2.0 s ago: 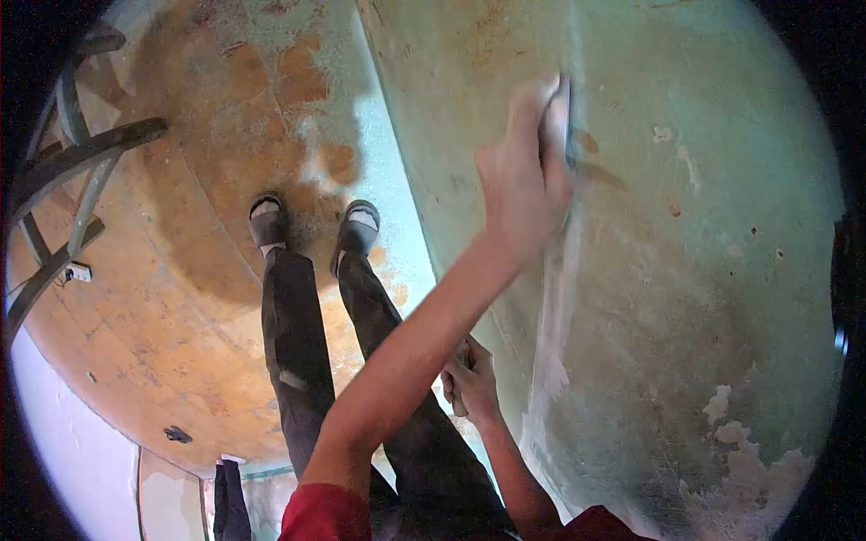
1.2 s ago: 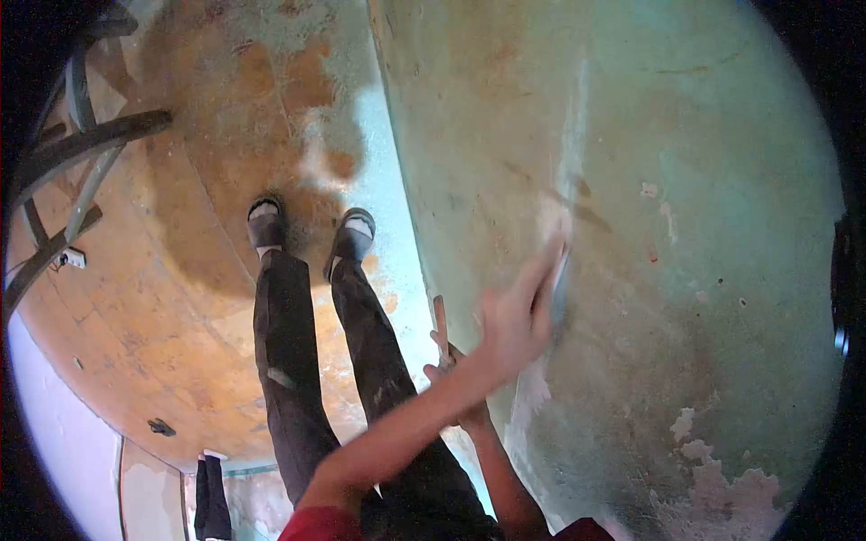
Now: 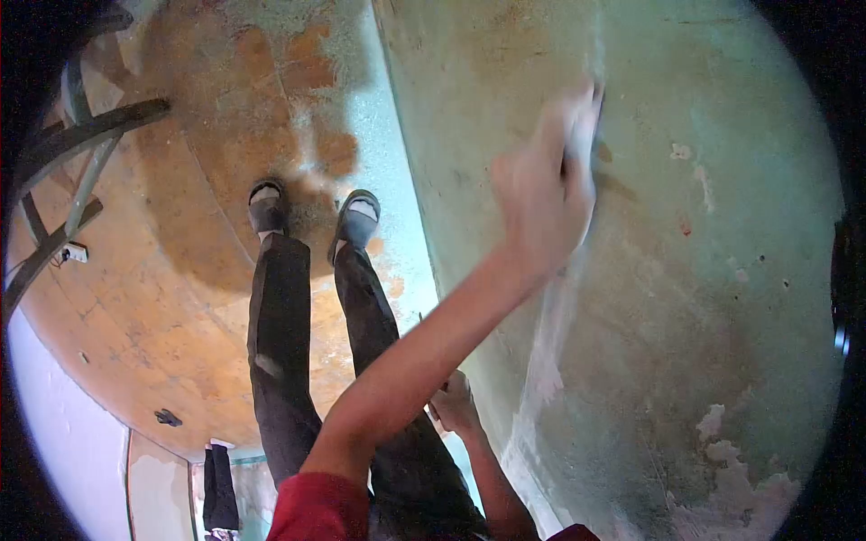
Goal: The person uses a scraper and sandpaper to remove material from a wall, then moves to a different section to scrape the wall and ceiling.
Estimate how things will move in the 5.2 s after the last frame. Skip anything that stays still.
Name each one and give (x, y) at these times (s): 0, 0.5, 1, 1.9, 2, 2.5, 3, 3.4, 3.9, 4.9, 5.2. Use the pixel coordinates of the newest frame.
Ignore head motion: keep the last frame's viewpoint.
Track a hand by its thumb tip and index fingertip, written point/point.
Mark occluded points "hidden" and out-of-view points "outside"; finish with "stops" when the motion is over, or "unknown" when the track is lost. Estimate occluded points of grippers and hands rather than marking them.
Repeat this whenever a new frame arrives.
folded piece of sandpaper: (587, 128) (588, 180) (583, 246) (566, 264) (574, 126) (585, 116) (586, 223) (587, 23) (578, 222) (582, 53) (581, 90)
metal scraper with dark handle: (424, 325) (428, 336) (435, 337) (420, 335) (420, 316) (426, 320) (436, 332) (442, 358) (424, 333) (444, 373) (441, 381)
left hand: (568, 188)/(580, 138) (573, 171)/(578, 130) (564, 208)/(571, 168) (560, 214)/(568, 171) (556, 187)/(554, 140) (572, 177)/(579, 119) (579, 182)/(580, 128) (587, 66)/(586, 38) (579, 151)/(583, 118) (566, 199)/(559, 158) (553, 289)/(559, 260)
right hand: (415, 382)/(421, 356) (419, 377)/(428, 356) (421, 372)/(427, 357) (409, 373)/(413, 359) (412, 380)/(421, 351) (421, 373)/(431, 347) (429, 382)/(439, 357) (422, 361)/(433, 332) (413, 369)/(432, 329) (428, 382)/(436, 353) (418, 387)/(427, 364)

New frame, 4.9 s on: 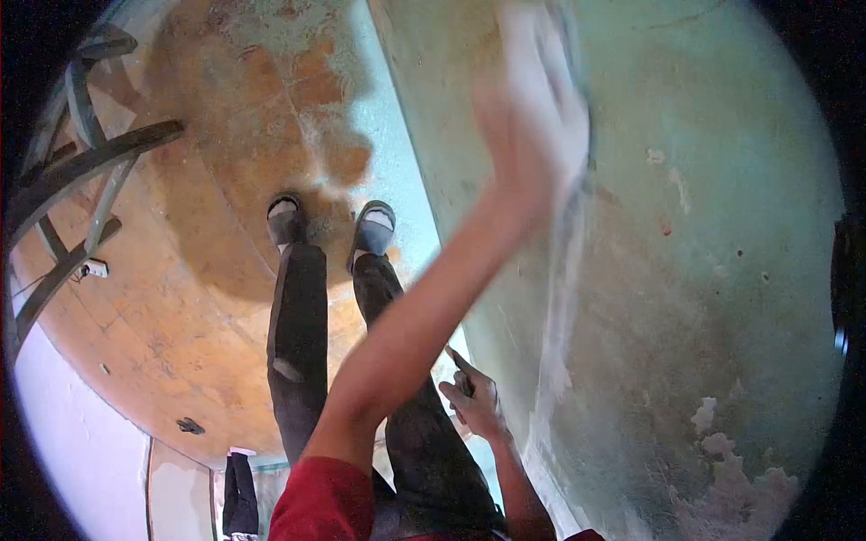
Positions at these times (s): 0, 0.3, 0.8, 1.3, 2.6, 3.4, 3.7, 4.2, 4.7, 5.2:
folded piece of sandpaper: (568, 65) (571, 100) (565, 309) (571, 261) (156, 477) (121, 498) outside (691, 527) (676, 500) (669, 461)
metal scraper with dark handle: (460, 375) (458, 382) (442, 360) (448, 351) outside outside outside outside outside (650, 518)
left hand: (563, 206)/(554, 167) (556, 290)/(559, 263) (567, 260)/(562, 248) (567, 232)/(576, 184) (157, 487)/(168, 465) (124, 501)/(126, 500) outside (693, 538)/(676, 524) (693, 509)/(675, 477) (678, 493)/(672, 434)
right hand: (445, 383)/(452, 356) (436, 389)/(444, 366) (434, 393)/(443, 363) (435, 385)/(444, 361) outside outside outside outside outside/(685, 538) outside/(676, 514)

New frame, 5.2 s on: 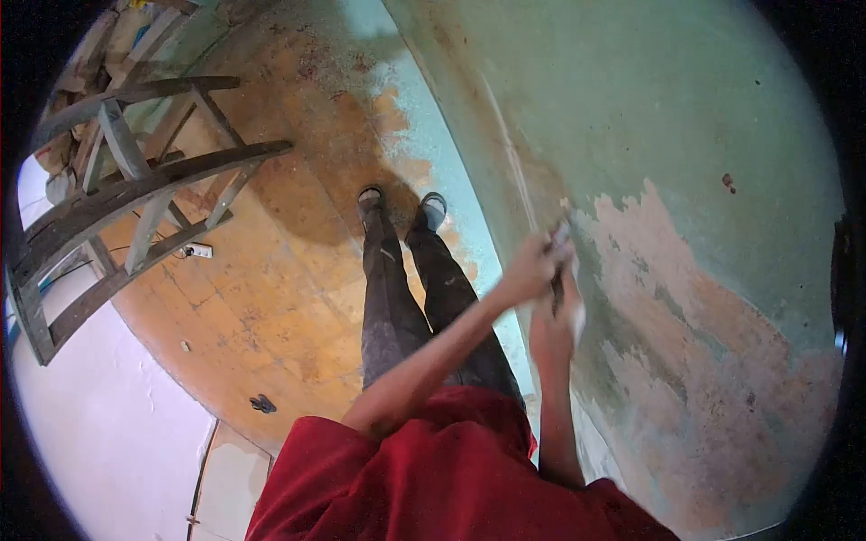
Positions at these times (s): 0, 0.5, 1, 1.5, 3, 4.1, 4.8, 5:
folded piece of sandpaper: (559, 235) (549, 227) (544, 231) (545, 226) (597, 282) (641, 261) (612, 216) (614, 193)
metal scraper with dark handle: (560, 266) (547, 256) (544, 260) (542, 257) (602, 339) (622, 318) (602, 273) (604, 251)
left hand: (569, 249)/(563, 229) (558, 240)/(555, 218) (568, 264)/(567, 242) (556, 240)/(556, 227) (605, 316)/(600, 264) (652, 273)/(631, 252) (626, 247)/(610, 234) (635, 231)/(613, 224)
right hand: (557, 293)/(572, 259) (543, 284)/(557, 249) (540, 273)/(550, 243) (539, 275)/(551, 244) (590, 367)/(618, 321) (615, 338)/(645, 293) (598, 325)/(620, 285) (590, 305)/(610, 266)

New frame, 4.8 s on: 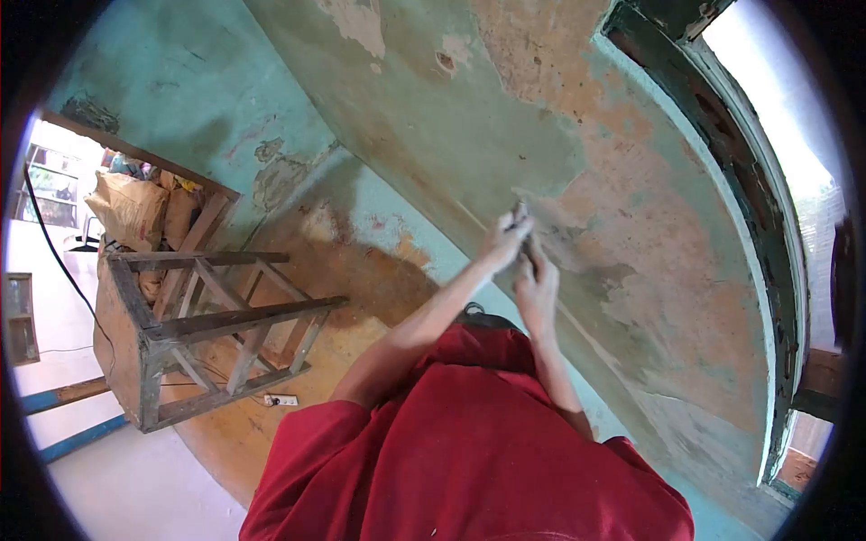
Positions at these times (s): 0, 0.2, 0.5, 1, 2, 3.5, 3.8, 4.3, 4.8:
folded piece of sandpaper: (518, 215) (508, 203) (510, 208) (513, 211) (506, 213) (507, 214) (510, 216) (528, 229) (538, 233)
metal scraper with dark handle: (525, 241) (519, 231) (520, 232) (521, 237) (515, 235) (518, 233) (522, 239) (535, 249) (544, 256)
left hand: (531, 222)/(530, 226) (525, 211)/(524, 219) (527, 216)/(522, 225) (530, 221)/(527, 227) (526, 218)/(527, 225) (522, 216)/(524, 223) (524, 219)/(524, 228) (537, 234)/(536, 242) (545, 238)/(544, 247)
right hand: (528, 258)/(533, 237) (523, 255)/(527, 235) (526, 254)/(529, 232) (528, 261)/(533, 240) (524, 255)/(526, 233) (530, 250)/(530, 228) (530, 262)/(532, 228) (531, 270)/(544, 249) (537, 272)/(551, 248)

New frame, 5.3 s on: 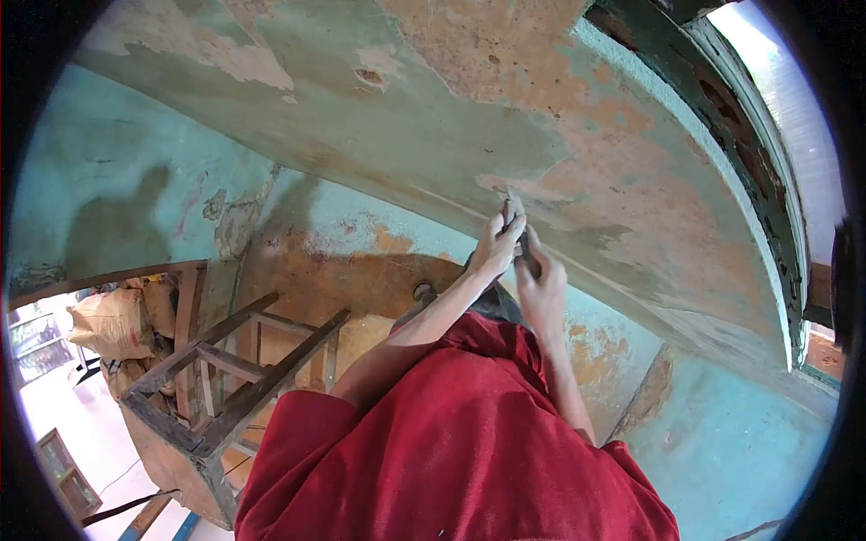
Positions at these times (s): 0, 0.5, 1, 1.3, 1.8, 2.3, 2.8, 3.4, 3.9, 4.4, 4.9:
folded piece of sandpaper: (510, 211) (495, 208) (489, 205) (492, 205) (479, 198) (474, 195) (475, 196) (465, 204) (480, 206) (488, 210) (503, 207)
metal scraper with dark handle: (522, 237) (507, 230) (502, 223) (507, 223) (495, 219) (490, 217) (488, 214) (475, 215) (490, 221) (500, 211) (517, 227)
left hand: (521, 216)/(522, 223) (513, 209)/(516, 215) (506, 207)/(510, 214) (504, 209)/(507, 209) (490, 196)/(494, 201) (483, 192)/(486, 196) (482, 192)/(485, 199) (475, 199)/(478, 202) (494, 207)/(497, 209) (503, 213)/(507, 215) (513, 207)/(518, 208)
right hand: (526, 265)/(533, 233) (517, 252)/(520, 226) (512, 250)/(513, 220) (511, 245)/(511, 215) (498, 239)/(497, 210) (495, 235)/(490, 211) (490, 236)/(487, 220) (483, 229)/(478, 211) (501, 238)/(497, 217) (506, 253)/(504, 222) (519, 253)/(514, 225)

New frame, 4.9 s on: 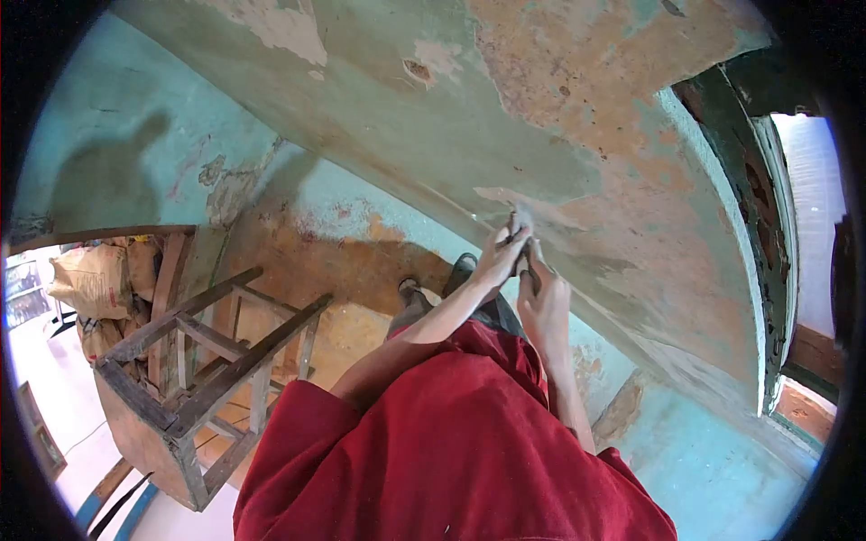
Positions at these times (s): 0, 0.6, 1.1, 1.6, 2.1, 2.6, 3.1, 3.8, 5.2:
metal scraper with dark handle: (528, 246) (537, 258) (531, 249) (530, 250) (521, 246) (518, 243) (518, 243) (519, 243) (510, 245)
right hand: (527, 273)/(526, 245) (533, 269)/(533, 257) (527, 266)/(527, 243) (527, 268)/(527, 241) (527, 267)/(527, 242) (526, 268)/(526, 243) (525, 262)/(526, 239) (524, 268)/(527, 248) (513, 271)/(514, 258)

